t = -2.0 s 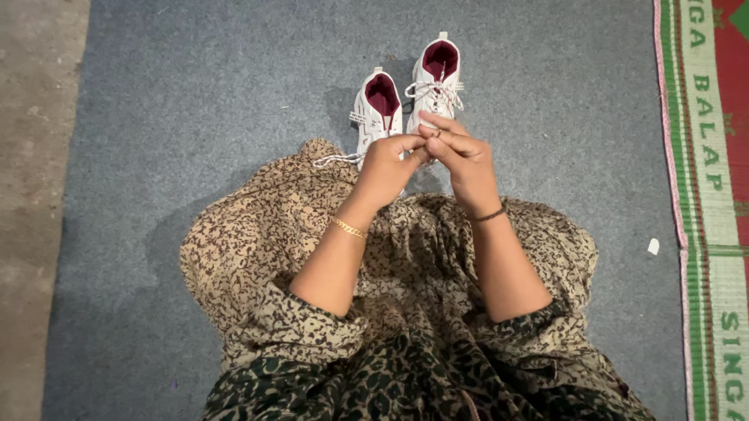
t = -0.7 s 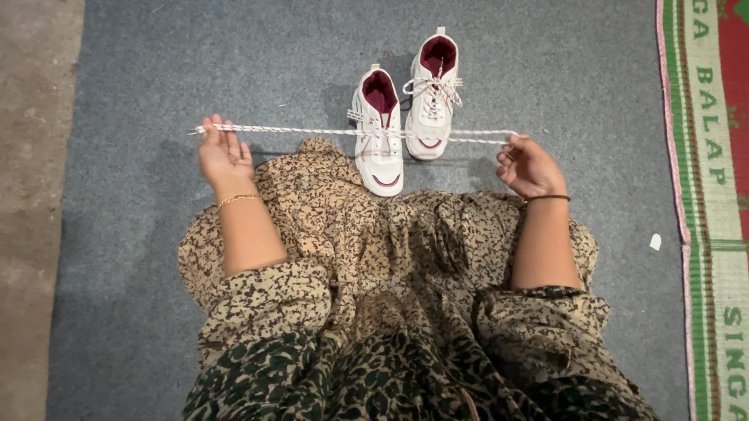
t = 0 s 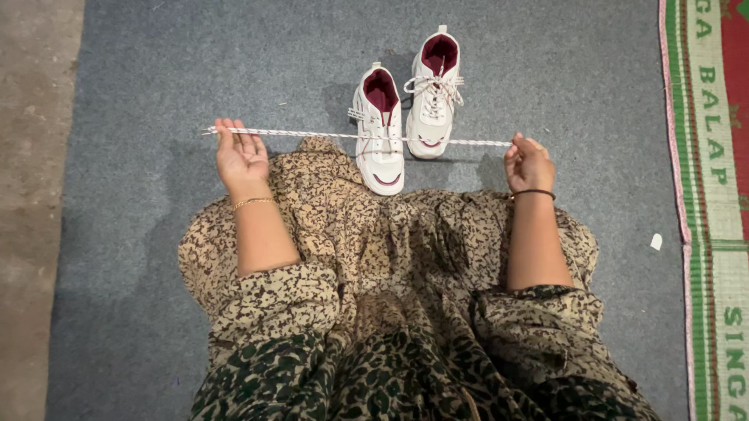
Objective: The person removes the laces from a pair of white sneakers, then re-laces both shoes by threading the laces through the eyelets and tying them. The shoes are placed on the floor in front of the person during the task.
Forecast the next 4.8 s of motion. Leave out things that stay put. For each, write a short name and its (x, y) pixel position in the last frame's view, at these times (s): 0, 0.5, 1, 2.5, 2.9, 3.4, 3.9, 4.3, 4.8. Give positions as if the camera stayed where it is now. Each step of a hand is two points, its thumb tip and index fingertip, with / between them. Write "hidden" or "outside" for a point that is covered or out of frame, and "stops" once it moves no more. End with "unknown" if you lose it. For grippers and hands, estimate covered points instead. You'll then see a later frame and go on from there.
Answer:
white speckled shoelace: (374, 138) (374, 138) (374, 141) (389, 240) (390, 240) (390, 239) (369, 205) (379, 224) (380, 223)
left hand: (219, 129)/(219, 120) (216, 132)/(216, 123) (214, 134)/(212, 125) (385, 160)/(389, 151) (392, 158)/(393, 153) (390, 159)/(388, 153) (325, 88)/(323, 87) (392, 129)/(393, 126) (363, 161)/(365, 162)
right hand: (520, 137)/(519, 137) (521, 131)/(520, 141) (518, 134)/(518, 143) (403, 163)/(405, 161) (404, 159)/(406, 158) (397, 163)/(388, 142) (396, 166)/(394, 146) (389, 142)/(390, 128) (415, 157)/(421, 146)

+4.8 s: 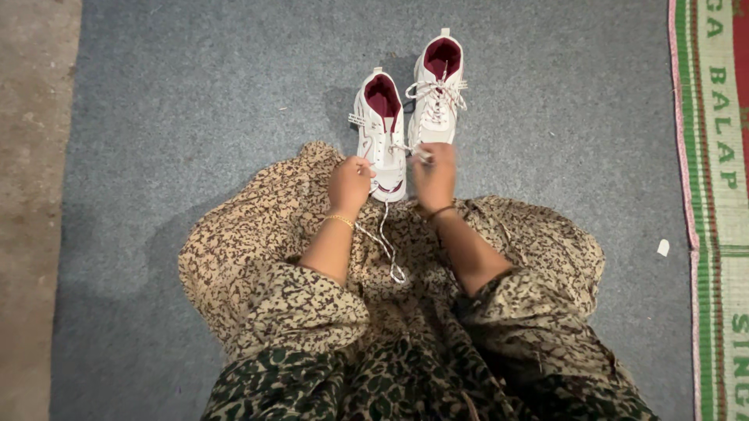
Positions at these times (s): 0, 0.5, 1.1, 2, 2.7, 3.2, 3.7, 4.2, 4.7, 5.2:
white speckled shoelace: (383, 228) (382, 230) (382, 230) (386, 227) (385, 220) (385, 210) stops
left hand: (365, 167)/(368, 167) (374, 167)/(372, 166) (373, 167)/(370, 165) (387, 180)/(386, 142) (367, 139)/(374, 141) (388, 129)/(391, 127) (386, 126)/(388, 122) (389, 126)/(391, 125) (396, 129)/(397, 120) (387, 138)/(392, 139)
right hand: (418, 162)/(423, 151) (387, 173)/(387, 159) (389, 167)/(384, 159) (413, 120)/(416, 121) (396, 140)/(398, 135) (395, 137)/(396, 123) (393, 144)/(392, 134) (396, 136)/(400, 131) (399, 122)/(395, 119) (413, 119)/(420, 104)

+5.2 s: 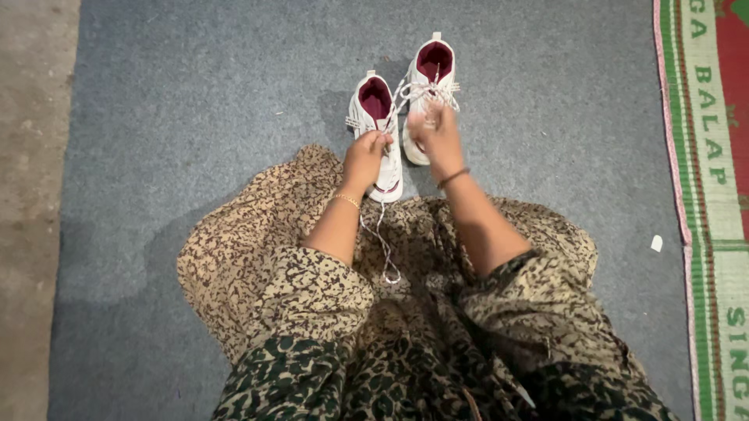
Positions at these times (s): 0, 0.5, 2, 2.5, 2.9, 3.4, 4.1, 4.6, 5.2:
white speckled shoelace: (382, 208) (384, 151) (387, 130) (388, 113) (393, 119) (398, 135) (446, 129) (426, 140) (389, 202)
left hand: (383, 140)/(388, 141) (380, 83)/(388, 91) (391, 135)/(386, 136) (393, 95)/(383, 96) (400, 111)/(391, 111) (399, 120)/(398, 120) (392, 197)/(399, 176) (397, 165)/(394, 155) (366, 158)/(367, 155)
right hand: (409, 121)/(416, 106) (374, 206)/(380, 185) (406, 172)/(406, 170) (393, 205)/(387, 192) (392, 188)/(392, 172) (408, 147)/(404, 148) (573, 36)/(540, 46) (467, 101)/(453, 110) (389, 198)/(398, 179)

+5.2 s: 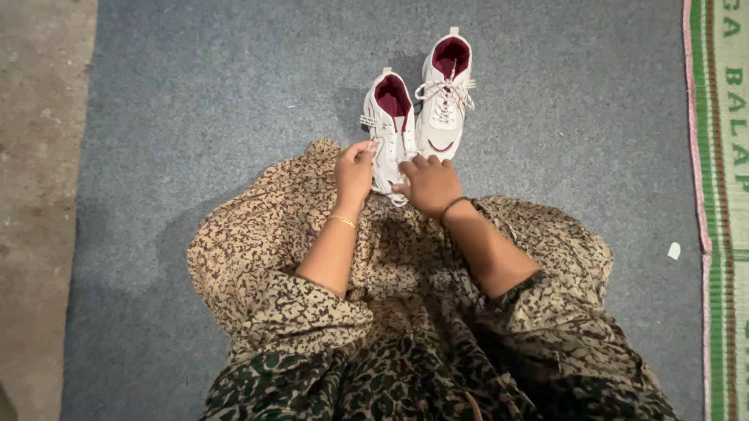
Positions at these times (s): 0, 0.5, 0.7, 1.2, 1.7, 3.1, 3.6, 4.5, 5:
white speckled shoelace: (394, 193) (399, 198) (401, 199) (399, 199) (404, 202) (414, 148) (409, 148) (416, 150) (400, 154)
left hand: (372, 148)/(373, 145) (380, 153)/(376, 151) (382, 155)/(376, 154) (385, 155)/(381, 157) (391, 152)/(397, 133) (396, 167)/(379, 141) (392, 171)/(380, 140) (389, 165)/(391, 152) (396, 157)/(387, 137)
right hand: (395, 189)/(404, 169) (401, 168)/(402, 161) (398, 157)/(398, 147) (395, 154)/(395, 146) (397, 151)/(396, 148) (547, 81)/(564, 70) (419, 155)/(421, 153) (442, 151)/(449, 148) (404, 150)/(401, 144)

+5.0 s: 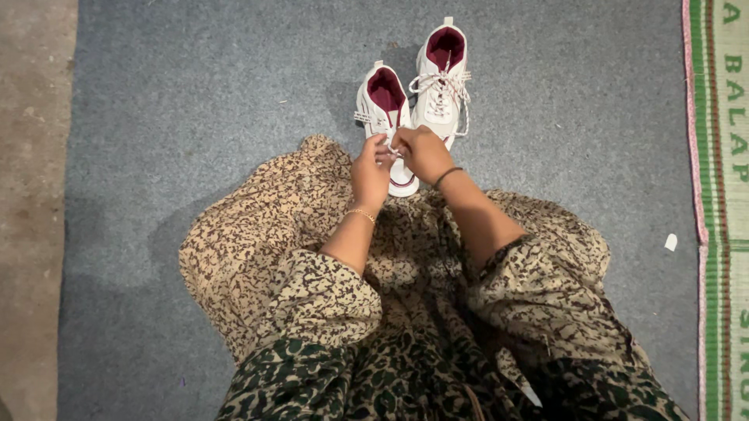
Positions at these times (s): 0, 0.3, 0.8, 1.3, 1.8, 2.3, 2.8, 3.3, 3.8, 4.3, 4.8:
white speckled shoelace: (397, 153) (394, 145) (421, 142) (422, 153) (421, 162) (427, 162) (424, 163) (414, 156) (404, 154) (411, 158) (409, 151)
left hand: (393, 156)/(384, 136) (389, 153)/(382, 135) (376, 135)/(379, 124) (400, 168)/(376, 130) (403, 177)/(389, 129) (399, 176)/(385, 126) (402, 93)/(404, 79) (383, 164)/(377, 145) (396, 174)/(393, 124) (396, 157)/(399, 142) (396, 144)/(397, 135)
right hand: (401, 149)/(397, 144) (403, 149)/(400, 134) (486, 111)/(470, 114) (440, 148)/(447, 136) (429, 107)/(436, 108) (440, 122)/(449, 117) (469, 90)/(468, 97) (440, 181)/(442, 165) (428, 186)/(426, 170) (422, 160)/(421, 159) (412, 150)/(413, 147)

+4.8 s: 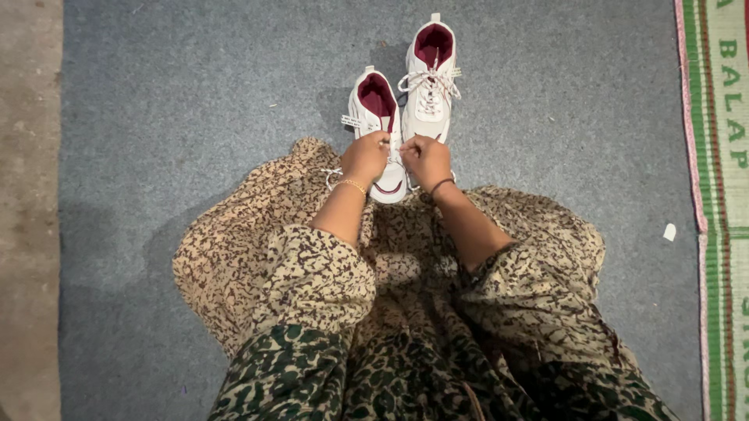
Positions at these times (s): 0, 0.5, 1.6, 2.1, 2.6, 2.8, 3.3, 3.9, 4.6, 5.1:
white speckled shoelace: (396, 154) (391, 157) (385, 154) (392, 139) (441, 97) (443, 111) (388, 153) (388, 153) (385, 151) (395, 142)
left hand: (387, 147)/(388, 138) (388, 150)/(390, 144) (395, 169)/(369, 125) (399, 186)/(369, 131) (398, 189)/(371, 135) (397, 186)/(372, 136) (382, 143)/(376, 142) (373, 167)/(363, 144) (341, 114)/(339, 107) (389, 127)/(398, 98)
right hand: (403, 152)/(403, 149) (399, 152)/(407, 144) (390, 144)/(392, 141) (439, 33)/(442, 43) outside (560, 47)/(551, 59) (392, 182)/(403, 159) (389, 182)/(408, 143) (447, 125)/(437, 129) (390, 156)/(387, 120)

